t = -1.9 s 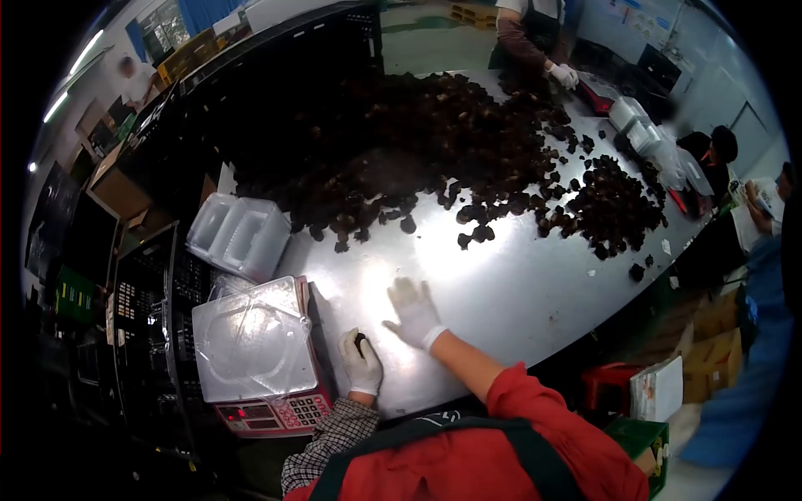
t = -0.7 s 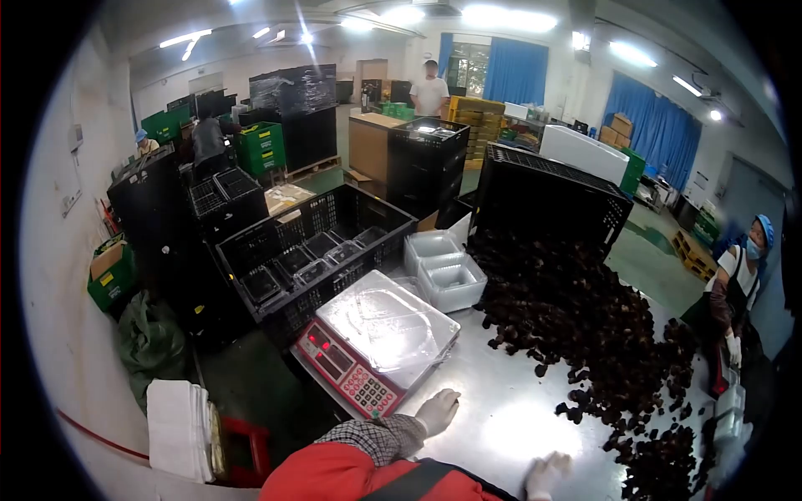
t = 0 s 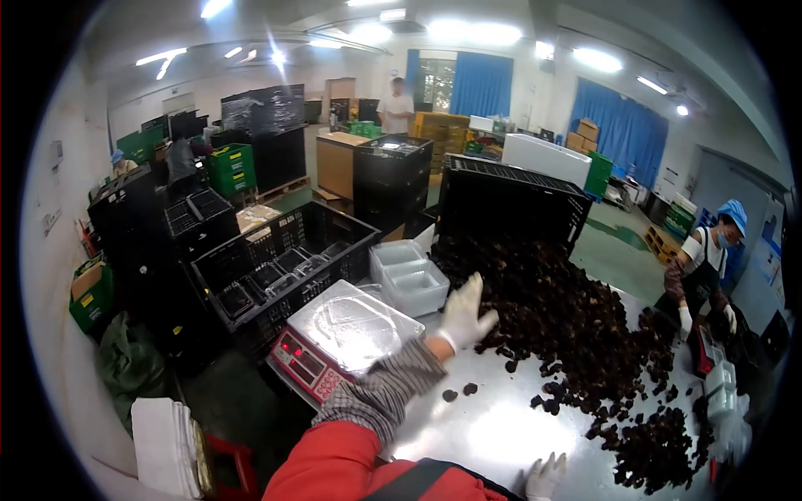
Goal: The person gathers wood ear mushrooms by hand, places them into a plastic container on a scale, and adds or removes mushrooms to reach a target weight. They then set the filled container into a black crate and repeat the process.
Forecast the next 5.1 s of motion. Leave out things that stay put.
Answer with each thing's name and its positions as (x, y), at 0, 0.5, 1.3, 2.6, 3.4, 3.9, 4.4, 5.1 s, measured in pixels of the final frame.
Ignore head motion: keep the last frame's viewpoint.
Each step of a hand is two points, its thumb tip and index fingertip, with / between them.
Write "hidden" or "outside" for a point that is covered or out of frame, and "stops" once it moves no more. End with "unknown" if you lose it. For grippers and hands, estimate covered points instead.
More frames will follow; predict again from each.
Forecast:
clear plastic clamshell container: (409, 272) (409, 272) (415, 270) (371, 330) stops
left hand: (495, 314)/(476, 274) (272, 206)/(244, 189) (459, 280)/(449, 270) (508, 328)/(500, 303) (508, 349)/(507, 337) (519, 344)/(514, 341) (572, 415)/(578, 405) (537, 395)/(537, 398)
right hand: (533, 467)/(549, 457) (522, 466)/(534, 456) (533, 448)/(548, 437) (536, 446)/(550, 433) (591, 408)/(600, 395) (562, 389)/(579, 373) (574, 411)/(574, 404) (585, 485)/(600, 475)

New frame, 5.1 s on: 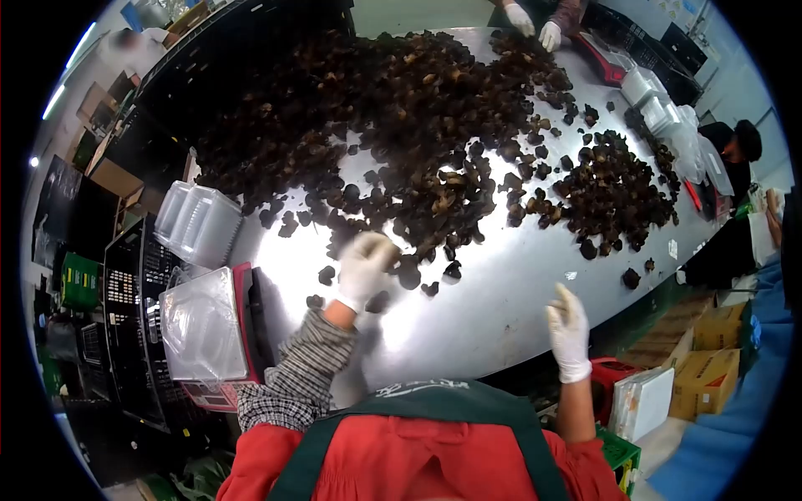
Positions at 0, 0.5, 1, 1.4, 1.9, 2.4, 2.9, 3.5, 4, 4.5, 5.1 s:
left hand: (391, 245)/(394, 247) (410, 289)/(407, 267) (377, 323)/(334, 286) (372, 326)/(321, 286) (377, 330)/(329, 284) (376, 329)/(331, 285) (375, 329)/(333, 285) (374, 330)/(334, 286) (374, 329)/(336, 285) (376, 332)/(333, 288) (381, 391)/(338, 345)
right hand: (547, 312)/(559, 288) (572, 338)/(577, 324) (405, 278)/(404, 249) (349, 322)/(337, 291) (427, 215)/(437, 186) (403, 187)/(411, 160) (404, 299)/(402, 278) (459, 269)/(457, 253) (515, 219)/(529, 204) (397, 309)/(404, 270) (481, 336)/(501, 293)

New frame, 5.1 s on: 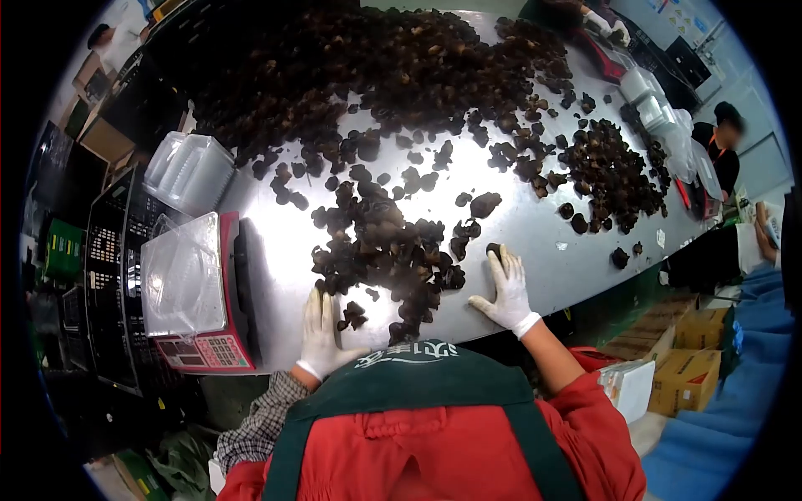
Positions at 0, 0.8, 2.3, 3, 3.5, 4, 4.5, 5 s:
handful of dark wood ear mushrooms: (395, 263) (405, 299) (174, 281) (164, 295) (164, 295) (188, 294) stops
dark wood ear mushroom piece: hidden hidden hidden hidden hidden hidden (242, 215) (162, 250)
left hand: (366, 350)/(325, 295) (384, 340)/(402, 281) (188, 305)/(145, 277) (161, 308)/(140, 283) (175, 302)/(164, 286) (129, 323)/(124, 315) (122, 342)/(120, 335) (128, 341)/(126, 334)
right hand: (472, 296)/(494, 252) (423, 330)/(407, 279) (174, 277)/(167, 247) (156, 271)/(160, 262) (149, 251)/(151, 259) (295, 220)/(314, 216) (233, 230)/(246, 220) (168, 256)/(180, 237)

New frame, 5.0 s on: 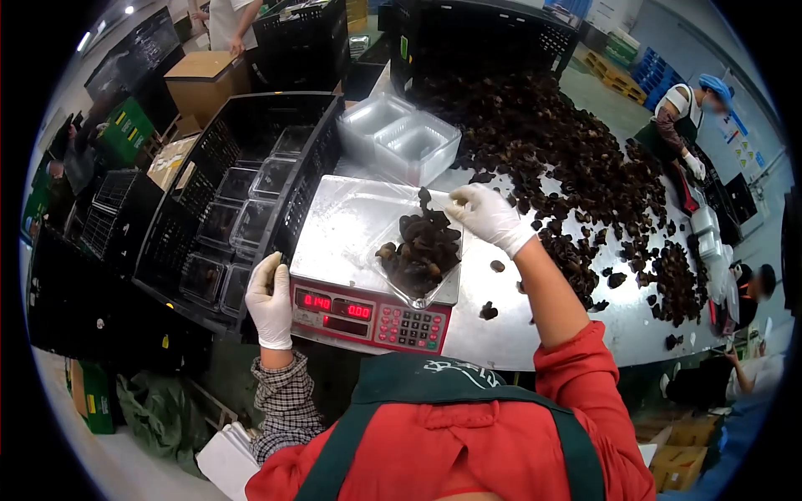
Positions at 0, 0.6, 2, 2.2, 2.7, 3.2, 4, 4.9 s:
dark wood ear mushroom piece: hidden hidden hidden hidden (533, 256) (445, 199) hidden hidden
left hand: (282, 267)/(278, 255) (271, 259)/(269, 246) (331, 220)/(333, 204) (338, 223)/(342, 207) (294, 257)/(291, 245) (302, 259)/(299, 245) (287, 265)/(287, 253) (284, 256)/(288, 243)
right hand: (447, 208)/(455, 199) (445, 216)/(443, 207) (597, 344)/(606, 333) (535, 319)/(557, 297) (535, 262)/(535, 252) (447, 207)/(444, 188) (472, 204)/(471, 199) (490, 300)/(489, 303)

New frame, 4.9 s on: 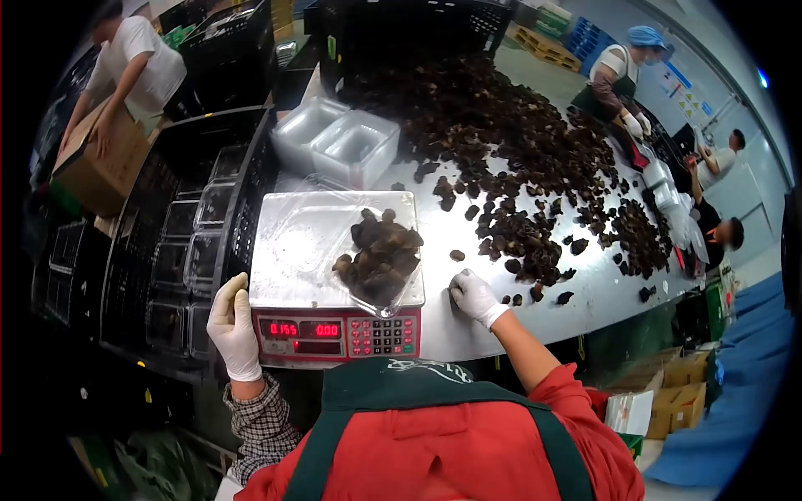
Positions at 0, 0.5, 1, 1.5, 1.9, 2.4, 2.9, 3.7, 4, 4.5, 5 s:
clear plastic clamshell container: (355, 248) (355, 248) (355, 248) (355, 248) (355, 248) (355, 248) (365, 261) (385, 248) (390, 255) (388, 251) (305, 243)
handful of dark wood ear mushrooms: (378, 261) (378, 261) (378, 261) (378, 261) (378, 261) (378, 261) (372, 273) (383, 246) (385, 253) (384, 256) (284, 260)
dark wood ear mushroom piece: hidden (447, 193) (426, 169) (368, 230) hidden hidden hidden hidden hidden hidden hidden
left hand: (240, 291)/(241, 277) (242, 307)/(238, 297) (244, 327)/(236, 317) (237, 326)/(234, 316) (205, 316)/(201, 302) (259, 302)/(278, 286) (294, 270)/(310, 232) (344, 310)/(327, 281) (340, 305)/(339, 296) (334, 313)/(330, 293) (224, 300)/(219, 299)
right hand: (457, 290)/(456, 294) (459, 209)/(455, 188) (426, 178)/(422, 157) (383, 236)/(369, 216) (446, 221)/(441, 210) (437, 225)/(435, 217) (460, 194)/(431, 204) (435, 267)/(427, 255) (436, 280)/(430, 268) (438, 294)/(442, 281) (390, 322)/(382, 284)

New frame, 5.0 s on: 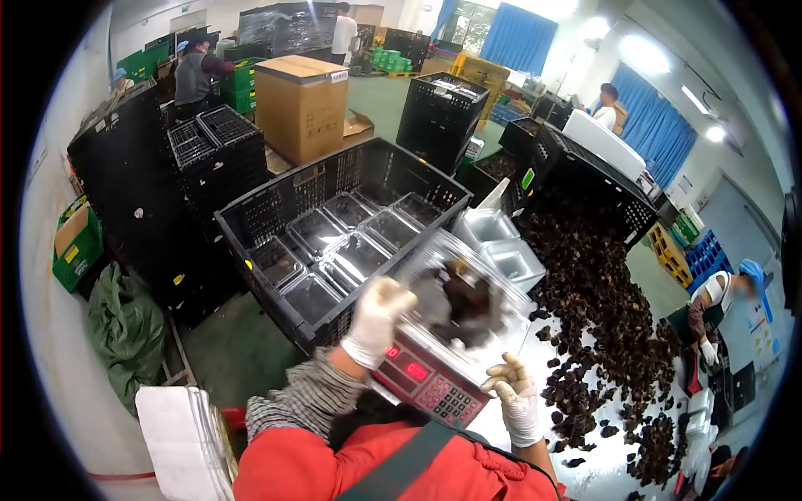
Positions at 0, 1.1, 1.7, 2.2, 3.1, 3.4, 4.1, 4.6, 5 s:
clear plastic clamshell container: (461, 304) (356, 256) (361, 257) (361, 257) (361, 257) hidden hidden hidden hidden
clear plastic clamshell container: (500, 245) (500, 245) (500, 245) (500, 245) (506, 251) (505, 250) (473, 321) (475, 331) (475, 331)
left hand: (410, 295)/(402, 291) (396, 268)/(391, 248) (472, 416)/(482, 401) (477, 426)/(485, 411) (523, 296)/(518, 292) (511, 289)/(510, 278) (478, 374)/(485, 354) (551, 427)/(551, 420) (545, 404)/(542, 402)
right hand: (500, 381)/(504, 359) (532, 433)/(540, 428) (535, 435)/(544, 429) (534, 436)/(543, 430) (539, 432)/(544, 429) (539, 434)/(545, 430) (534, 437)/(541, 431) (551, 473)/(556, 466) (568, 490)/(573, 487)

